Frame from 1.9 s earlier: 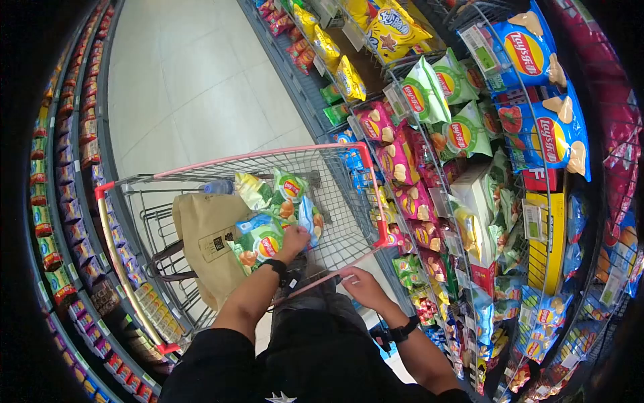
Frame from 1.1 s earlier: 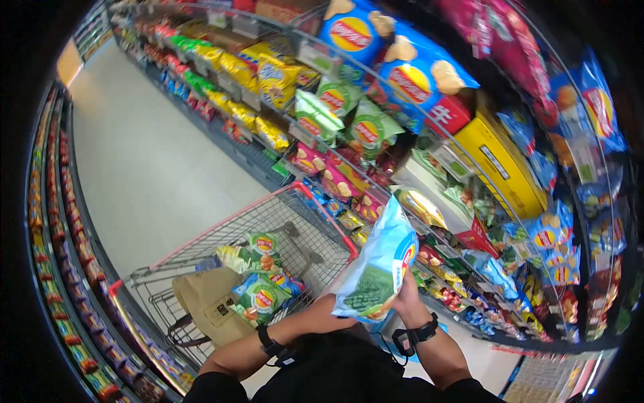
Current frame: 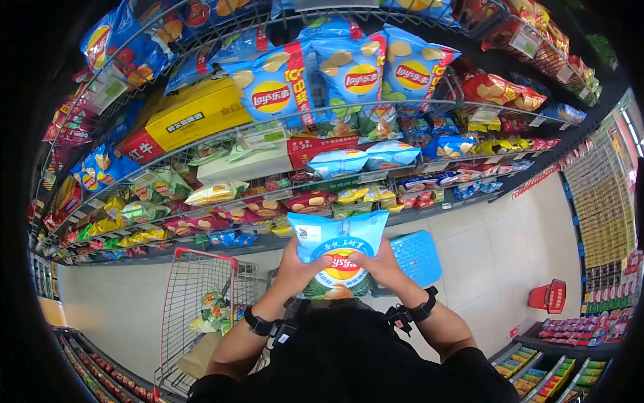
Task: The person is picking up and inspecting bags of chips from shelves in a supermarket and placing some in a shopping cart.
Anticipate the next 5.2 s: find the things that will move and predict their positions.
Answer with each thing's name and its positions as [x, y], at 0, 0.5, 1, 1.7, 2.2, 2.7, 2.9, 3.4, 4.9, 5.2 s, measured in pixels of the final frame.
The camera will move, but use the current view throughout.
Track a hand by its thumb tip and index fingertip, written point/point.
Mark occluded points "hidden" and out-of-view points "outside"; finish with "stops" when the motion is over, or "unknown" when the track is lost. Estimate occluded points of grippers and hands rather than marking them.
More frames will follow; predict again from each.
light blue Lay's chip bag: [338, 254] [319, 255] [255, 244] [265, 250] [260, 244] [256, 230] [283, 225] [280, 183] [313, 209] [313, 209]
left hand: [330, 257]/[317, 233] [305, 253]/[294, 235] [251, 258]/[232, 233] [241, 254]/[238, 233] [233, 238]/[238, 231] [245, 234]/[233, 215] [262, 219]/[259, 208] [274, 178]/[264, 173] [249, 282]/[250, 279] [234, 331]/[233, 327]
right hand: [350, 256]/[350, 237] [328, 260]/[327, 236] [254, 268]/[257, 237] [256, 230]/[263, 223] [243, 242]/[253, 239] [259, 247]/[258, 223] [291, 203]/[295, 183] [309, 173]/[310, 149] [273, 262]/[265, 258] [239, 313]/[235, 311]

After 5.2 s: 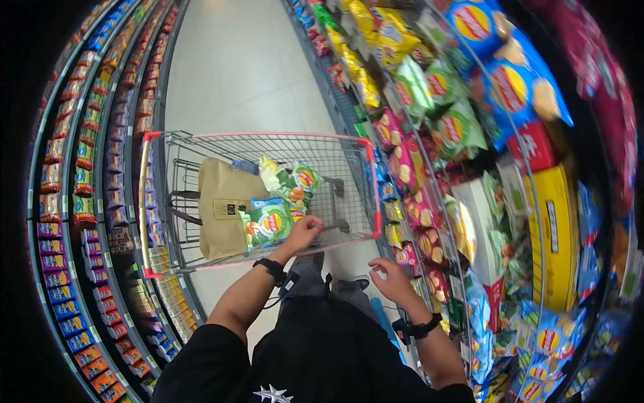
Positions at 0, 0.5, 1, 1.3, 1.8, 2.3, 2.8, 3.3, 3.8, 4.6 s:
green Lay's chip bag: [268, 223] [268, 223] [271, 215] [290, 186] [373, 181] [433, 266] [454, 292] [430, 240] [425, 228] [438, 196]
left hand: [318, 229]/[322, 225] [250, 226]/[246, 225] [255, 223]/[253, 227] [265, 202]/[268, 205] [322, 209]/[329, 208] [433, 272]/[442, 242] [464, 297]/[468, 272] [447, 218]/[444, 202] [441, 188]/[441, 181] [444, 213]/[445, 182]
right hand: [374, 273]/[373, 264] [301, 238]/[303, 235] [281, 234]/[284, 236] [287, 191]/[283, 193] [380, 182]/[387, 174] [447, 290]/[460, 268] [473, 315]/[482, 294] [453, 255]/[459, 238] [446, 238]/[452, 225] [446, 246]/[471, 215]

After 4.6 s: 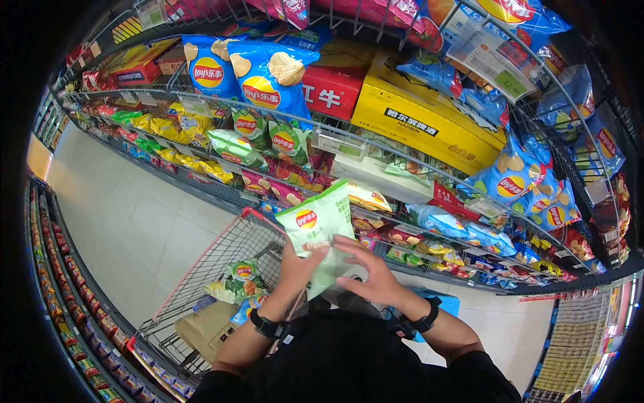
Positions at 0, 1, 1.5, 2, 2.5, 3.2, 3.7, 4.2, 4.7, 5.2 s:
green Lay's chip bag: [320, 236] [337, 249] [337, 230] [300, 216] [279, 161] [285, 175] stops
blue lime Lay's chip bag with red stripe: [252, 307] [252, 307] [252, 307] [252, 307] [252, 307] [252, 307] [274, 316] [271, 314] [251, 307] [408, 283]
left hand: [327, 253]/[310, 229] [323, 240]/[324, 233] [319, 245]/[303, 219] [286, 218]/[280, 201] [261, 159]/[258, 151] [250, 264]/[255, 269] [289, 331]/[280, 328] [285, 328]/[278, 323] [264, 322]/[265, 319] [391, 324]/[382, 319]
right hand: [341, 282]/[336, 245] [348, 249]/[342, 244] [339, 244]/[346, 223] [308, 218]/[311, 198] [288, 178]/[295, 163] [316, 239]/[313, 234] [312, 311]/[310, 308] [307, 317]/[305, 316] [299, 297]/[302, 300] [413, 274]/[395, 272]

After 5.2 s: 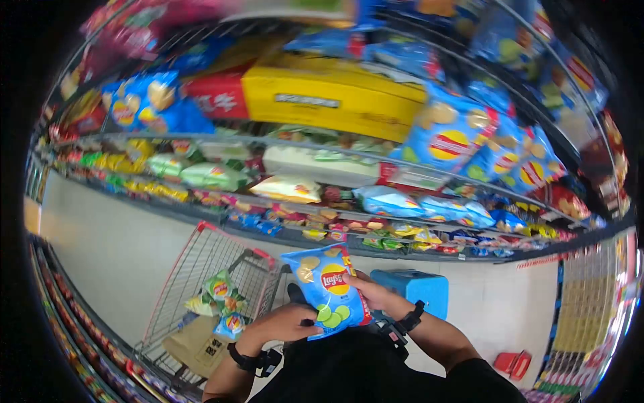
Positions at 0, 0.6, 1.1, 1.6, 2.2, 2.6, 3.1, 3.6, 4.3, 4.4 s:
blue lime Lay's chip bag with red stripe: [328, 288] [472, 274] [456, 293] [457, 279] [442, 281] [455, 299] [443, 278] [429, 272] [394, 262] [385, 269]
left hand: [320, 332]/[313, 326] [466, 287]/[453, 256] [456, 308]/[442, 280] [445, 302]/[434, 272] [448, 294]/[426, 270] [454, 313]/[437, 286] [450, 294]/[435, 266] [438, 274]/[423, 260] [425, 292]/[398, 270] [398, 293]/[367, 274]
right hand: [343, 276]/[330, 273] [473, 288]/[483, 261] [463, 304]/[459, 274] [474, 285]/[465, 267] [488, 300]/[497, 259] [490, 293]/[479, 268] [474, 260]/[461, 248] [456, 273]/[438, 262] [435, 324]/[442, 284] [431, 307]/[443, 268]

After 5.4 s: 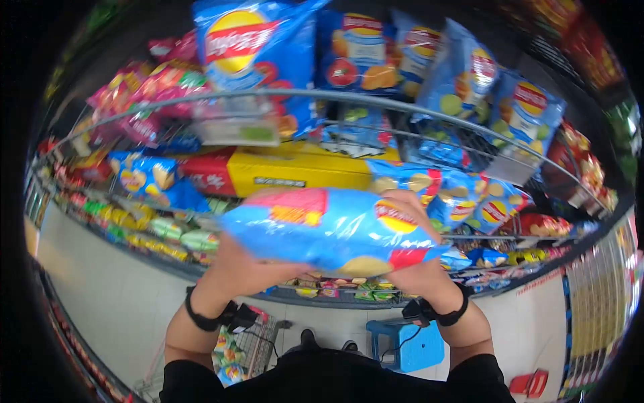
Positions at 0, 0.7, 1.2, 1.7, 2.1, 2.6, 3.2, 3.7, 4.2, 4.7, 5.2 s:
blue lime Lay's chip bag with red stripe: [327, 232] [325, 189] [347, 211] [341, 226] stops
green Lay's chip bag: [226, 346] [226, 346] [226, 346] [226, 346] [226, 346] [226, 346] [226, 346] [219, 354] [230, 369] outside [413, 382]
left hand: [313, 263]/[293, 205] [318, 189]/[311, 174] [318, 249]/[293, 214] [295, 399]/[293, 392] outside [228, 400]/[228, 399] [231, 373]/[232, 372] [227, 370]/[229, 372] [219, 368]/[219, 366] outside [417, 397]/[411, 373]
right hand: [364, 261]/[376, 206] [420, 198]/[422, 167] [449, 276]/[446, 262] unknown

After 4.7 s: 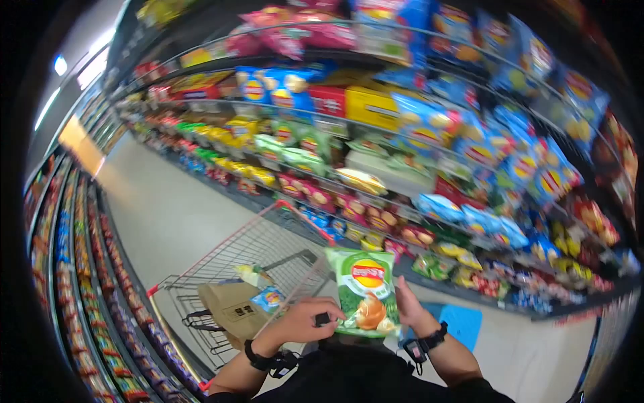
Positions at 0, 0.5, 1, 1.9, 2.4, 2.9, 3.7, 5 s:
green Lay's chip bag: [366, 292] [458, 303] [464, 295] [359, 192] [383, 214] [417, 223] [416, 209] [297, 144]
left hand: [335, 324]/[342, 319] [461, 310]/[461, 284] [466, 296]/[466, 276] [362, 201]/[355, 186] [374, 218]/[375, 207] [414, 220]/[407, 209] [400, 217]/[387, 199] [278, 141]/[276, 135]
right hand: [395, 278]/[369, 281] [473, 308]/[469, 295] [476, 302]/[473, 289] [364, 207]/[368, 187] [397, 193]/[396, 192] [441, 210]/[434, 206] [431, 214]/[427, 204] [301, 153]/[301, 143]

